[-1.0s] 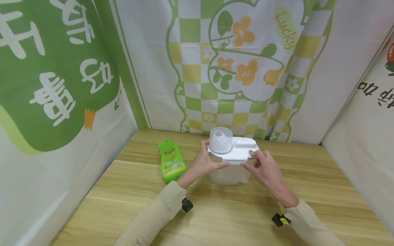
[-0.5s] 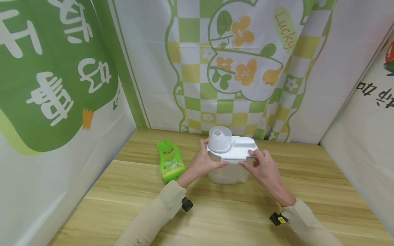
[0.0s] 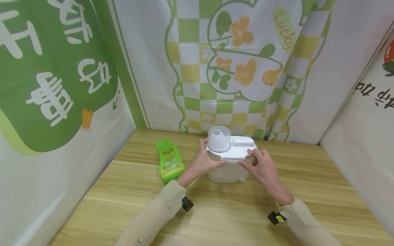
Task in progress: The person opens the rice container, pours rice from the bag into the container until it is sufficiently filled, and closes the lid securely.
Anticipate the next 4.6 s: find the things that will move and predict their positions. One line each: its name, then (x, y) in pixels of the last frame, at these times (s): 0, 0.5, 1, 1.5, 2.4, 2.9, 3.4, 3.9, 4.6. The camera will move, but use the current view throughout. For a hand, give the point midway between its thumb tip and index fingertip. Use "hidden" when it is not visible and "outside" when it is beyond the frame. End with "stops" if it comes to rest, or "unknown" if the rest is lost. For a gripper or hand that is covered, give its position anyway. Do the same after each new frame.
left hand: (212, 150) (212, 149) (213, 149) (213, 148) (209, 149) (208, 151) (207, 152) (207, 150) (205, 145)
right hand: (238, 158) (238, 158) (237, 157) (237, 157) (240, 160) (248, 152) (241, 155) (241, 156) (239, 160)

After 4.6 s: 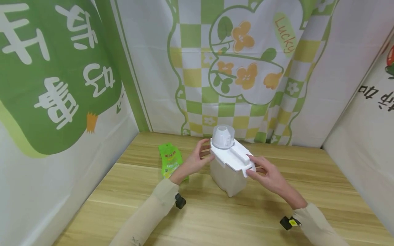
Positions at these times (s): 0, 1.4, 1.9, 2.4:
left hand: (207, 147) (221, 161) stops
right hand: (241, 163) (231, 166) stops

